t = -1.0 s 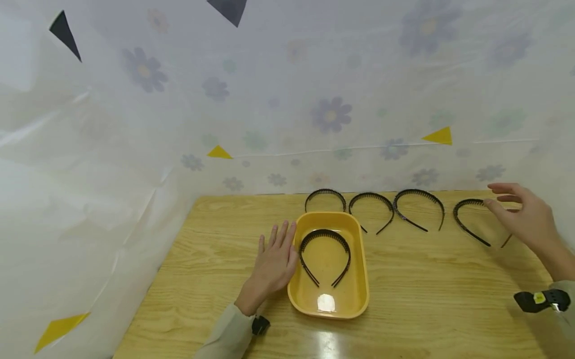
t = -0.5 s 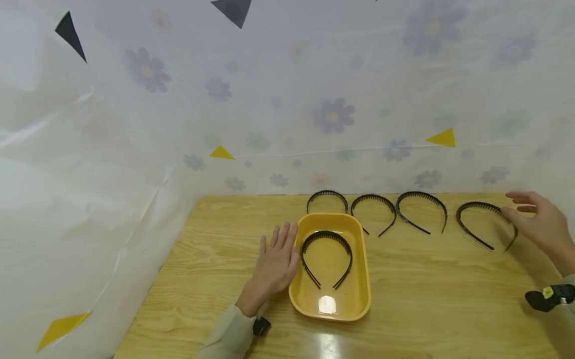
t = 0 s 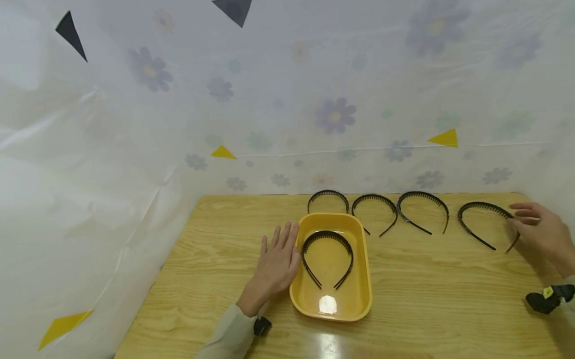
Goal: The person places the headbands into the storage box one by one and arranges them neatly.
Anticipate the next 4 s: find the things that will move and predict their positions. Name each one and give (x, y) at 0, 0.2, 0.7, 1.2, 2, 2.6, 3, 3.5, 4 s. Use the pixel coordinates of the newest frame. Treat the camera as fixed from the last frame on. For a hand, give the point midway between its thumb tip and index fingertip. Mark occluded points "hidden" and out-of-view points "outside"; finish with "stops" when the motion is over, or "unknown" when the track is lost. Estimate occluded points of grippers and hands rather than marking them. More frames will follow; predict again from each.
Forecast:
black toothed headband: (489, 222) (489, 222) (488, 223) (491, 223) (489, 217) (481, 212) (473, 207) (460, 206) (447, 204)
right hand: (515, 213) (512, 216) (512, 219) (521, 220) (521, 217) (511, 210) (502, 205) (491, 202) (476, 200)

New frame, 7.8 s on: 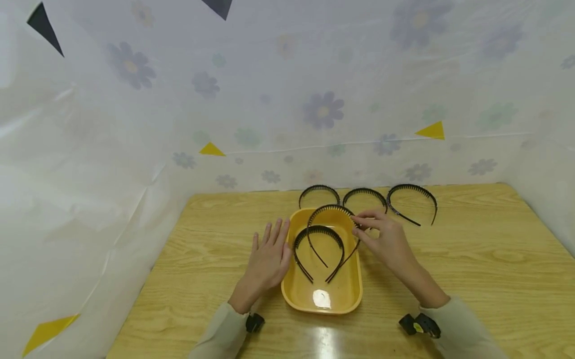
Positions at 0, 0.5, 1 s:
black toothed headband: (333, 233) (326, 237) (321, 240)
right hand: (355, 226) (346, 230) (340, 232)

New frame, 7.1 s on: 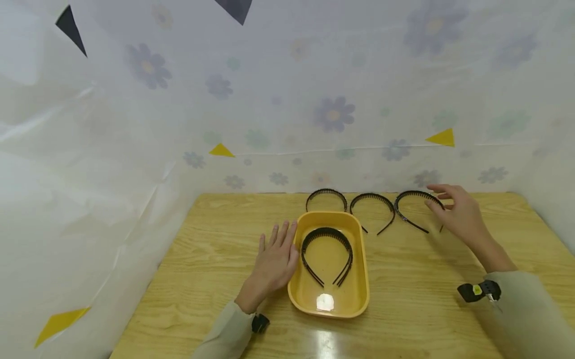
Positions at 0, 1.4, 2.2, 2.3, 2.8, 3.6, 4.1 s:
right hand: (430, 195) (437, 205) (448, 209) (449, 209) (452, 211) (449, 203) (439, 206)

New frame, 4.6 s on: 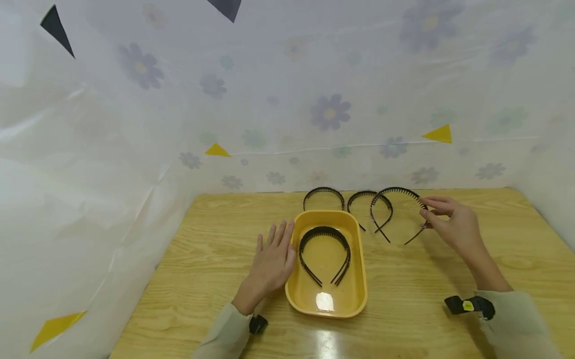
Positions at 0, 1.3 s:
black toothed headband: (399, 213) (376, 216)
right hand: (424, 206) (400, 209)

